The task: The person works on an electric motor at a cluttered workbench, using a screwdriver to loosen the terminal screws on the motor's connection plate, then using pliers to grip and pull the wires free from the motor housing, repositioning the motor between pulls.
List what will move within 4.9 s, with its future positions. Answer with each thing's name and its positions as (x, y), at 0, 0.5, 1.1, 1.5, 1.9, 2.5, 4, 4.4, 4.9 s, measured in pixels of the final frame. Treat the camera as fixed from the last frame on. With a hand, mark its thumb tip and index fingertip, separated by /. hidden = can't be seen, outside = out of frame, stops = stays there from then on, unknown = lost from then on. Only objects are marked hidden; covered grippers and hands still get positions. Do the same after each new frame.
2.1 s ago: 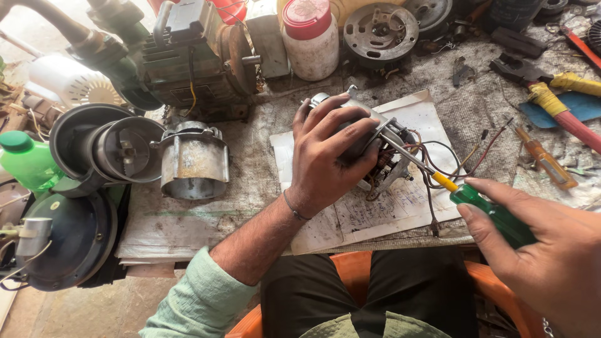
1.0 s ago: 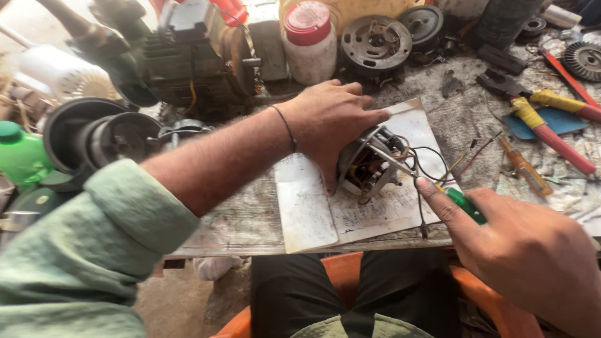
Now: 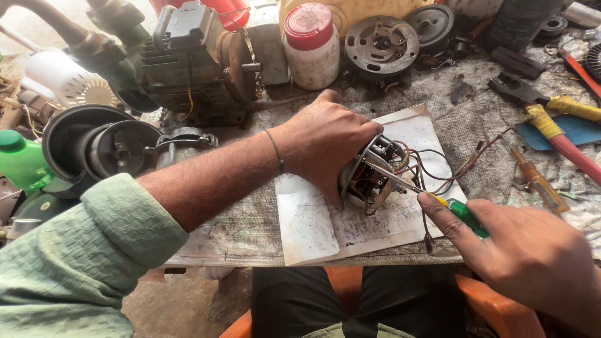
small silver electric motor with wires: (366, 167) (364, 171) (365, 170) (361, 165) (357, 161) (369, 147) (365, 173) (358, 173) (351, 168)
green-handled screwdriver with yellow collar: (441, 202) (436, 203) (438, 200) (429, 199) (544, 133) (533, 147) stops
left hand: (328, 204)/(363, 141) (339, 203)/(363, 142) (335, 204)/(362, 143) (330, 203)/(356, 140) (332, 200)/(379, 110) (362, 183)/(352, 103) (381, 216)/(332, 145) (377, 216)/(325, 153) (370, 191)/(313, 155)
right hand: (474, 226)/(425, 202) (459, 242)/(423, 200) (468, 238)/(431, 203) (438, 225)/(425, 196) (538, 164)/(541, 126) (565, 129)/(548, 134) (532, 113)/(520, 119) (537, 115)/(528, 121) (536, 118)/(531, 124)

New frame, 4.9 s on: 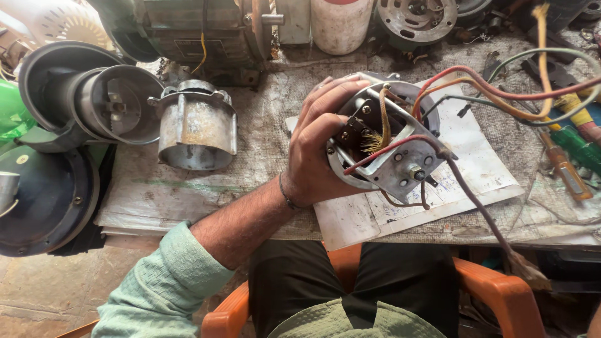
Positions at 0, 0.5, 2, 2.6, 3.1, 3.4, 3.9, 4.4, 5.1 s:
small silver electric motor with wires: (382, 136) (382, 136) (371, 129) (388, 135) (410, 123) (415, 118) (423, 111) (421, 109) (420, 107)
left hand: (395, 163)/(347, 117) (391, 166)/(349, 123) (376, 160)/(381, 112) (354, 165)/(415, 130) (368, 141)/(426, 99) (382, 152)/(377, 66) (386, 154)/(384, 77) stops
right hand: (550, 106)/(540, 113) (548, 110)/(542, 117) outside (550, 179)/(544, 163) (537, 172)/(548, 163) (524, 177)/(526, 162) (429, 170)/(452, 146) (423, 165)/(454, 146) (417, 163)/(446, 152)

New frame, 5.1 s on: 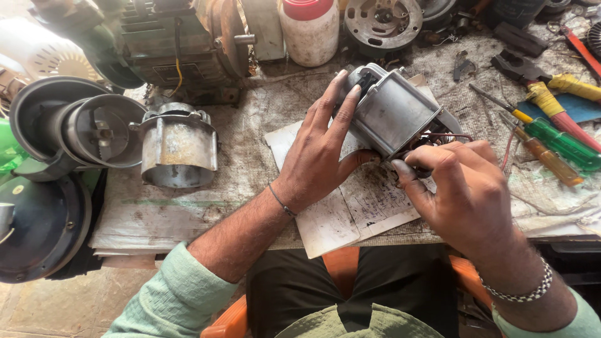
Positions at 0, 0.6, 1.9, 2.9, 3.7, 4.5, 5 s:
right hand: (397, 169)/(420, 157) (398, 167)/(421, 153) (388, 164)/(410, 154) (383, 167)/(400, 153) (389, 165)/(416, 146) (394, 163)/(433, 145) (391, 164)/(421, 154)

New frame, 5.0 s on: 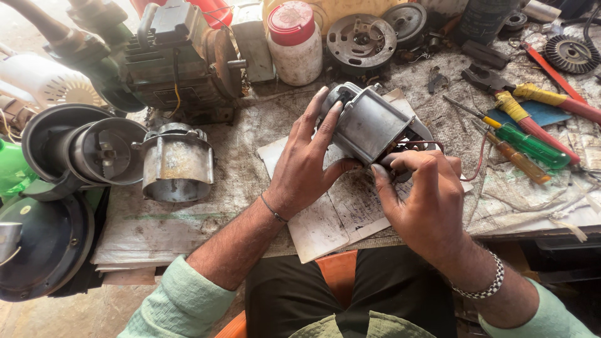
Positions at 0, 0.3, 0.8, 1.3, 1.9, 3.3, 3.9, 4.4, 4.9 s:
small silver electric motor with wires: (372, 129) (372, 129) (371, 128) (371, 128) (369, 128) (369, 128) (374, 126) (366, 143) (367, 145)
left hand: (352, 168)/(339, 102) (353, 168)/(340, 101) (353, 168)/(340, 101) (350, 168)/(339, 101) (356, 165)/(332, 119) (354, 165)/(331, 128) (346, 152)/(333, 122) (349, 196)/(359, 125) (356, 189)/(356, 115)
right hand: (375, 173)/(400, 162) (375, 172)/(401, 157) (375, 175)/(398, 159) (374, 175)/(397, 158) (379, 176)/(386, 161) (374, 173)/(382, 162) (400, 180)/(447, 117) (511, 138)/(526, 117) (496, 145)/(518, 126)

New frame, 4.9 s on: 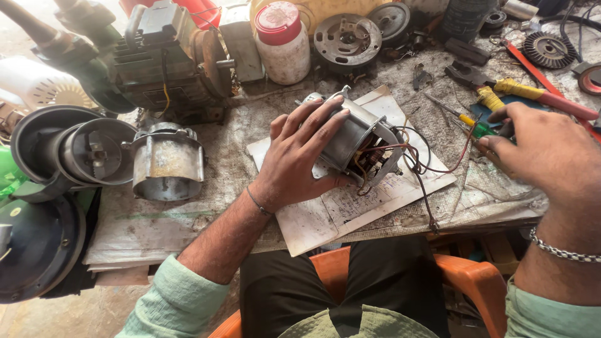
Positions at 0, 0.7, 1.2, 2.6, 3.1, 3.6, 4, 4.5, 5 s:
green-handled screwdriver with yellow collar: (479, 128) (481, 123) (503, 106) (427, 179) (421, 182) (412, 189) (413, 185) (413, 176) (412, 174)
left hand: (346, 185)/(344, 112) (339, 185)/(348, 111) (342, 186)/(349, 122) (357, 168)/(371, 132) (361, 167)/(370, 133) (364, 165)/(371, 129) (364, 166)/(372, 127) (365, 166)/(377, 129) (365, 166)/(378, 129)
right hand: (481, 140)/(502, 121) (491, 135)/(502, 118) (516, 117)/(528, 105) (448, 195)/(457, 167) (452, 191)/(460, 166) (438, 190)/(441, 162) (442, 199)/(441, 169) (448, 200)/(440, 169) (454, 200)/(446, 171)

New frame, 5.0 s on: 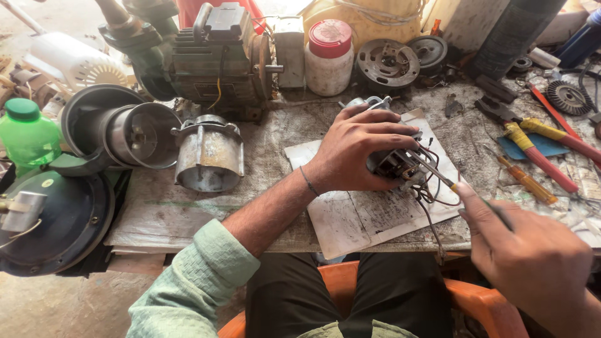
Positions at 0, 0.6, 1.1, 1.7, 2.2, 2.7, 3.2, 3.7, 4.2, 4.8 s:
left hand: (395, 181)/(413, 148) (395, 179)/(412, 145) (400, 185)/(413, 126) (400, 182)/(412, 147) stops
right hand: (476, 224)/(471, 196) (473, 216)/(470, 192) (478, 220)/(471, 190) (470, 221)/(458, 188) (468, 221)/(459, 193) (465, 221)/(460, 189) (479, 205)/(465, 186) (473, 223)/(462, 190) (476, 216)/(479, 195) (467, 217)/(468, 192)

